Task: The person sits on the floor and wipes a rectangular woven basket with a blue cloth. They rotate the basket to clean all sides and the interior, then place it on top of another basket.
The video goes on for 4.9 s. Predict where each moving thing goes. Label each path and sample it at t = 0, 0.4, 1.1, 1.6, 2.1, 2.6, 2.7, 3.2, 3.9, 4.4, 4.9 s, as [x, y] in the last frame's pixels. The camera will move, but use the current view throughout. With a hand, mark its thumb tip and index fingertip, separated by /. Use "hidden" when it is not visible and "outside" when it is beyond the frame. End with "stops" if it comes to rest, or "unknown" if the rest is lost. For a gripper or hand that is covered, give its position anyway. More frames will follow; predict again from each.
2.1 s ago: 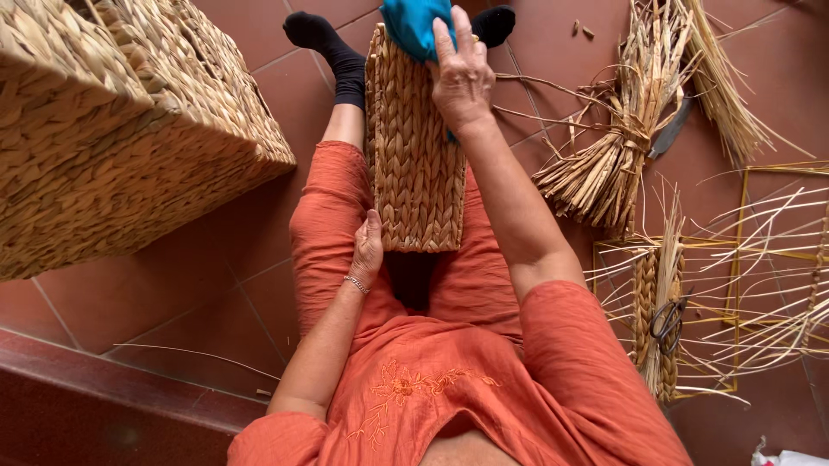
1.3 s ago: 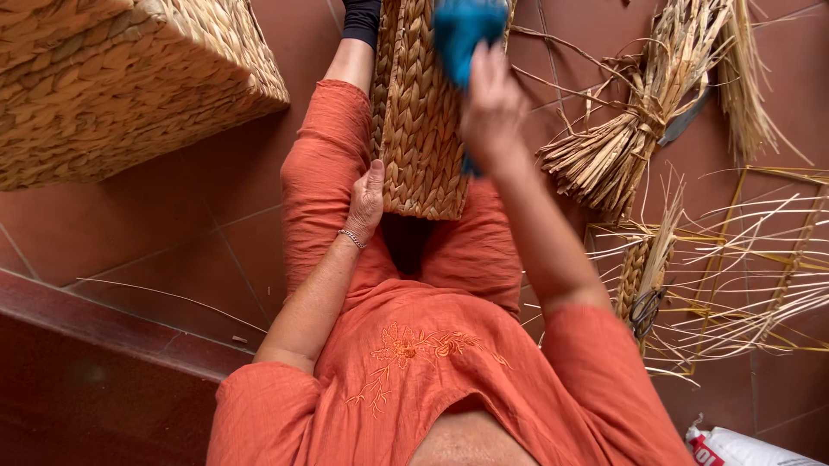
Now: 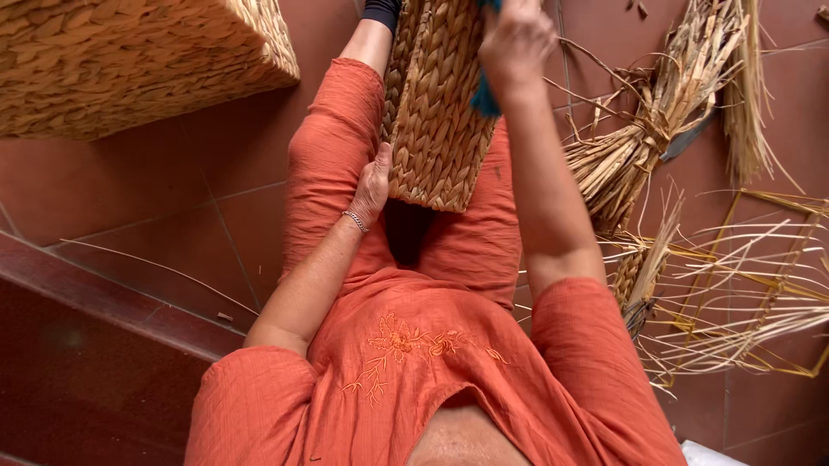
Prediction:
small rectangular woven basket: [440, 93] [455, 90] [455, 89] [458, 74] [448, 92] [453, 86] [452, 81] [475, 91] [499, 93] [495, 72] [471, 64]
blue cloth: [487, 80] [430, 143] [422, 154] [419, 103] [517, 34] [440, 177] [447, 162] [587, 132] [657, 73] [501, 117] [444, 139]
left hand: [381, 145]/[395, 148] [378, 142]/[397, 167] [378, 142]/[398, 161] [367, 140]/[389, 147] [390, 153]/[395, 166] [404, 162]/[398, 161] [409, 158]/[404, 156] [558, 149]/[536, 134] [498, 168]/[469, 179] [453, 134]/[453, 156] [396, 73]/[404, 116]
right hand: [499, 26]/[502, 13] [463, 179]/[457, 149] [457, 184]/[448, 153] [453, 143]/[447, 109] [525, 39]/outside [461, 217]/[459, 181] [458, 203]/[465, 165] [557, 164]/[595, 116] [612, 102]/[671, 74] [503, 158]/[523, 130] [467, 169]/[462, 141]

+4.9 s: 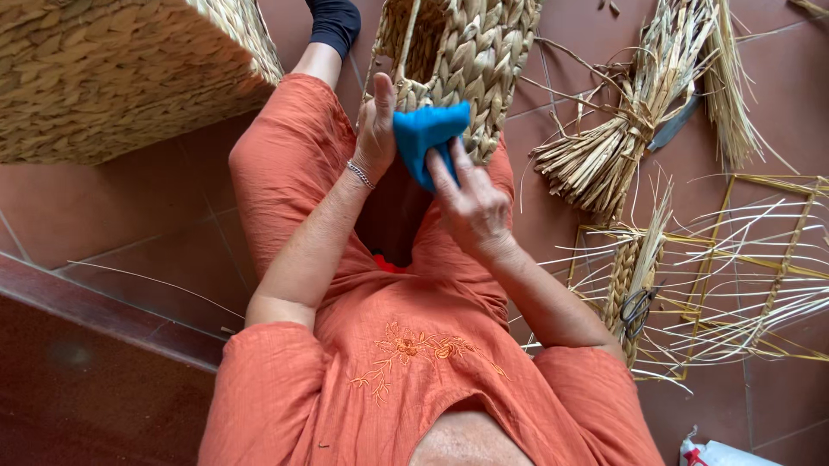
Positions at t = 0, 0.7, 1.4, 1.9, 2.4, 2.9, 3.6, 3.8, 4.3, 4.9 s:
small rectangular woven basket: [451, 67] [446, 60] [454, 54] [455, 53] [449, 85] [451, 80] [435, 84] [428, 83] [438, 76] [450, 41]
blue cloth: [427, 137] [417, 123] [439, 127] [428, 128] outside [484, 31] [476, 15] outside [476, 23] [472, 81]
left hand: [379, 80]/[391, 122] [374, 65]/[392, 98] [394, 81]/[414, 81] [382, 95]/[424, 95] [424, 128]/[438, 128] [398, 116]/[413, 119] [375, 119]/[393, 126] [374, 134]/[393, 137] [384, 114]/[401, 125] [397, 90]/[406, 85]
right hand: [453, 165]/[444, 138] [456, 157]/[439, 129] [474, 166]/[459, 138] [459, 163]/[446, 133] [525, 10]/outside [502, 77]/[503, 44] [492, 71]/[493, 34] [499, 50]/[507, 4] [500, 81]/[496, 45] [478, 130]/[486, 96]

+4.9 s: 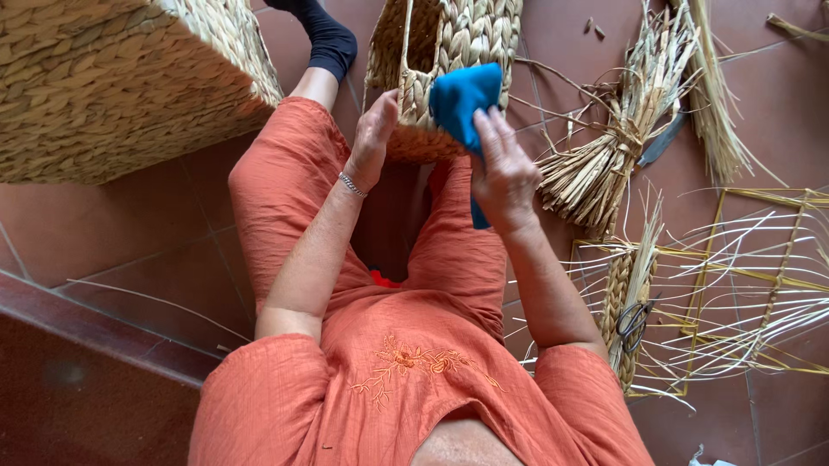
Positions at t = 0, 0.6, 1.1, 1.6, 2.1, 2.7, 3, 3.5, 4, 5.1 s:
small rectangular woven basket: [443, 65] [442, 83] [431, 88] [411, 89] [410, 92] [410, 91] [398, 95] [408, 88] [398, 95] [402, 96]
blue cloth: [464, 101] [552, 45] [430, 154] [463, 14] [422, 64] [421, 179] [451, 26] [422, 151] [448, 31] [384, 28]
left hand: [393, 111]/[402, 106] [422, 125]/[404, 144] [406, 127]/[409, 110] [399, 130]/[394, 119] [374, 144]/[379, 150] [361, 142]/[369, 150] [360, 144]/[369, 152] [357, 138]/[364, 149] [355, 142]/[365, 149] [344, 139]/[359, 141]
right hand: [471, 148]/[477, 115] [549, 74]/[568, 36] [442, 188]/[434, 159] [466, 63]/[469, 25] [451, 103]/[439, 70] [428, 213]/[431, 177] [439, 63]/[466, 15] [417, 189]/[438, 146] [433, 33]/outside [396, 66]/[400, 25]

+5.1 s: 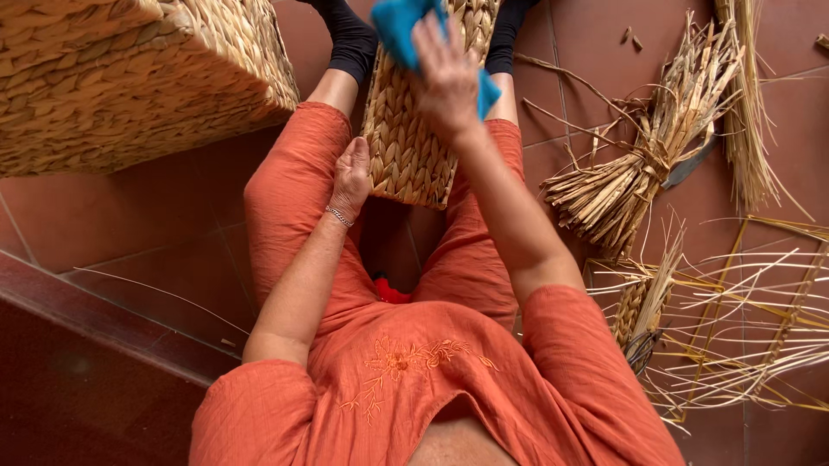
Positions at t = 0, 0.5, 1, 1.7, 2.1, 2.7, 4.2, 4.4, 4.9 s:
small rectangular woven basket: [421, 97] [430, 87] [424, 101] [417, 99] [422, 96] [420, 97] [445, 103] [438, 103] [461, 89]
blue cloth: [408, 26] [401, 123] [487, 53] [471, 57] [441, 159] [477, 50] [443, 70] [471, 42] [533, 74]
left hand: [359, 140]/[373, 140] [355, 139]/[368, 153] [374, 140]/[383, 137] [371, 145]/[384, 156] [351, 133]/[370, 145] [367, 136]/[382, 155] [454, 200]/[437, 146] [452, 190]/[427, 144] [482, 198]/[484, 159]
right hand: [417, 67]/[425, 25] [416, 148]/[409, 123] [464, 81]/[496, 50] [456, 20]/outside [422, 189]/[451, 151] [468, 40]/outside [465, 98]/[438, 82] [459, 28]/[453, 2] [513, 110]/[537, 68]

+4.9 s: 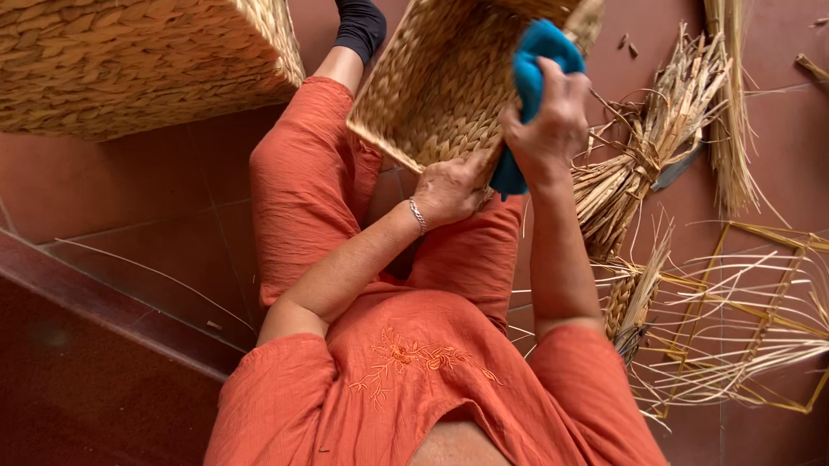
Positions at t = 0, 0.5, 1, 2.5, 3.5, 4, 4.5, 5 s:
small rectangular woven basket: [466, 80] [461, 86] [486, 90] [473, 109] [488, 105] [492, 102] [490, 102] [479, 104]
blue cloth: [538, 67] [528, 124] [575, 129] [406, 163] [374, 22] [470, 71] [544, 109] [563, 165]
left hand: [480, 189]/[485, 150] [438, 167]/[452, 148] [415, 140]/[429, 137] [354, 117]/[347, 71] [357, 130]/[355, 86] [374, 134]/[363, 80] [370, 132]/[359, 78] [357, 129]/[346, 78]
right hand: [516, 103]/[542, 62] [503, 151]/[528, 121] [554, 145]/[571, 119] [407, 193]/[402, 164] [373, 64]/[393, 21] unknown

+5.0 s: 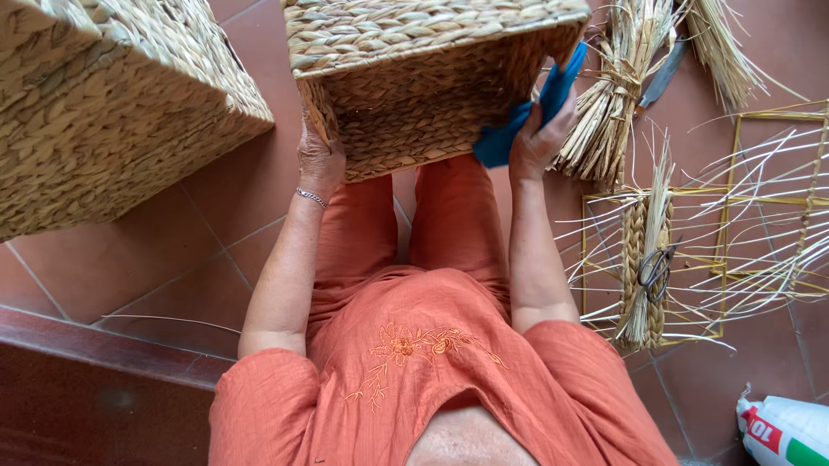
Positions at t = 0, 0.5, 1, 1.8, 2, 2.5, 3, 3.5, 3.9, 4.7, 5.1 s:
small rectangular woven basket: [434, 78] [419, 78] [423, 65] [426, 84] [442, 88] [390, 77] [378, 78] [395, 89] [388, 82] [383, 77] [380, 83]
blue cloth: [538, 110] [545, 75] [567, 67] [466, 109] [508, 145] [428, 144] [471, 77] [500, 140] [373, 32] [441, 48] [467, 79]
left hand: [330, 140]/[303, 95] [320, 137]/[309, 103] [337, 130]/[316, 105] [320, 141]/[279, 77] [434, 110]/[435, 42] [372, 131]/[375, 70] [396, 100]/[384, 55] [390, 99]/[381, 57] [373, 100]/[367, 59] [379, 102]/[374, 64] [382, 101]/[377, 64]
right hand: [541, 98]/[575, 80] [564, 40]/[604, 10] [557, 56]/[598, 24] [474, 143]/[480, 116] [495, 169]/[510, 152] [434, 172]/[439, 144] [451, 101]/[479, 70] [495, 127]/[520, 101] [383, 92]/[394, 49] [432, 94]/[452, 58] [453, 115]/[477, 84]

